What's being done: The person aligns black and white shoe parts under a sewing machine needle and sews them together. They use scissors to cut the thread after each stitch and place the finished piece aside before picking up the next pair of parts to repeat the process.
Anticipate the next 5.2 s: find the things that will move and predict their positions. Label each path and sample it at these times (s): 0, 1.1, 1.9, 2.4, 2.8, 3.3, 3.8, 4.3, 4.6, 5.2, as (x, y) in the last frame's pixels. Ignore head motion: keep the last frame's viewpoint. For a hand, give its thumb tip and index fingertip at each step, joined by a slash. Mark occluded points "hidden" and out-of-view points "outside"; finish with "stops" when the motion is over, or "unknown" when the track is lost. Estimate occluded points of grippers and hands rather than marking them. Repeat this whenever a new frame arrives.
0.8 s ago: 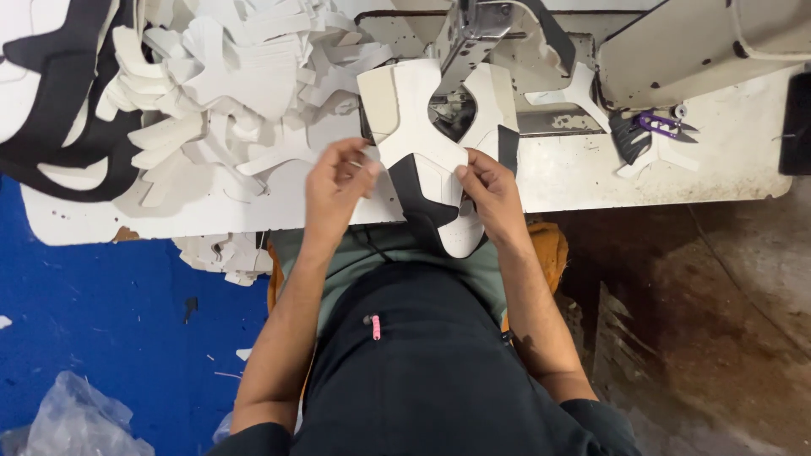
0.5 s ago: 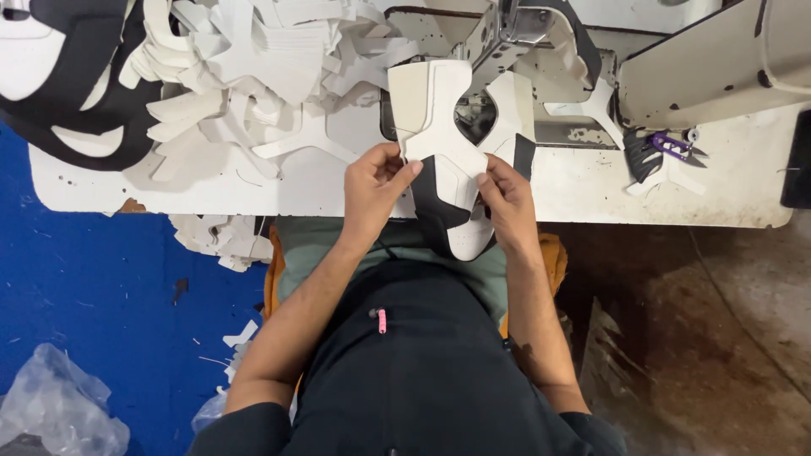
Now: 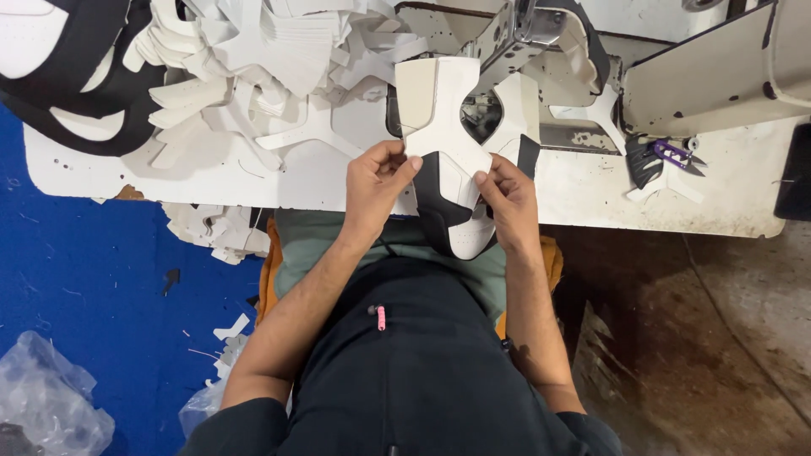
black and white shoe upper with Y-shaped overlay: (461, 156) (463, 159) (462, 165) (460, 165) (462, 167) (465, 171) (462, 169) stops
left hand: (418, 160)/(416, 152) (419, 162)/(416, 159) (447, 160)/(435, 144) (444, 168)/(433, 148) (426, 167)/(420, 167) (424, 163)/(415, 172) (421, 166)/(416, 166) (439, 174)/(430, 154) (447, 176)/(437, 157) (409, 172)/(406, 166)
right hand: (478, 172)/(473, 158) (477, 177)/(474, 161) (482, 181)/(478, 165) (470, 186)/(469, 170) (478, 184)/(477, 170) (478, 183)/(479, 164) (476, 186)/(475, 169) (496, 183)/(472, 174) (470, 190)/(464, 180) (475, 188)/(474, 181)

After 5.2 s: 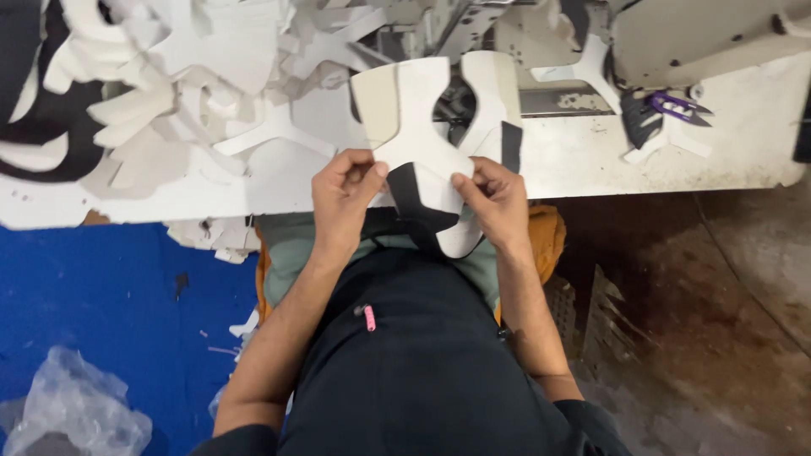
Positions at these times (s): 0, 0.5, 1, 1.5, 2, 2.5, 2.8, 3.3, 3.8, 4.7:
black and white shoe upper with Y-shaped overlay: (437, 155) (434, 159) (437, 158) (441, 177) (445, 179) (455, 169) (477, 135) (475, 98) stops
left hand: (383, 168)/(381, 161) (415, 168)/(407, 152) (414, 167)/(408, 149) (407, 136)/(403, 124) (402, 137)/(404, 130) (432, 104)/(430, 100) (456, 34)/(457, 29) outside outside (366, 164)/(367, 160)
right hand: (458, 174)/(457, 166) (484, 169)/(459, 164) (451, 185)/(445, 172) (460, 200)/(457, 191) (462, 202)/(460, 198) (477, 189)/(476, 183) (492, 158)/(487, 145) (498, 122)/(494, 108) stops

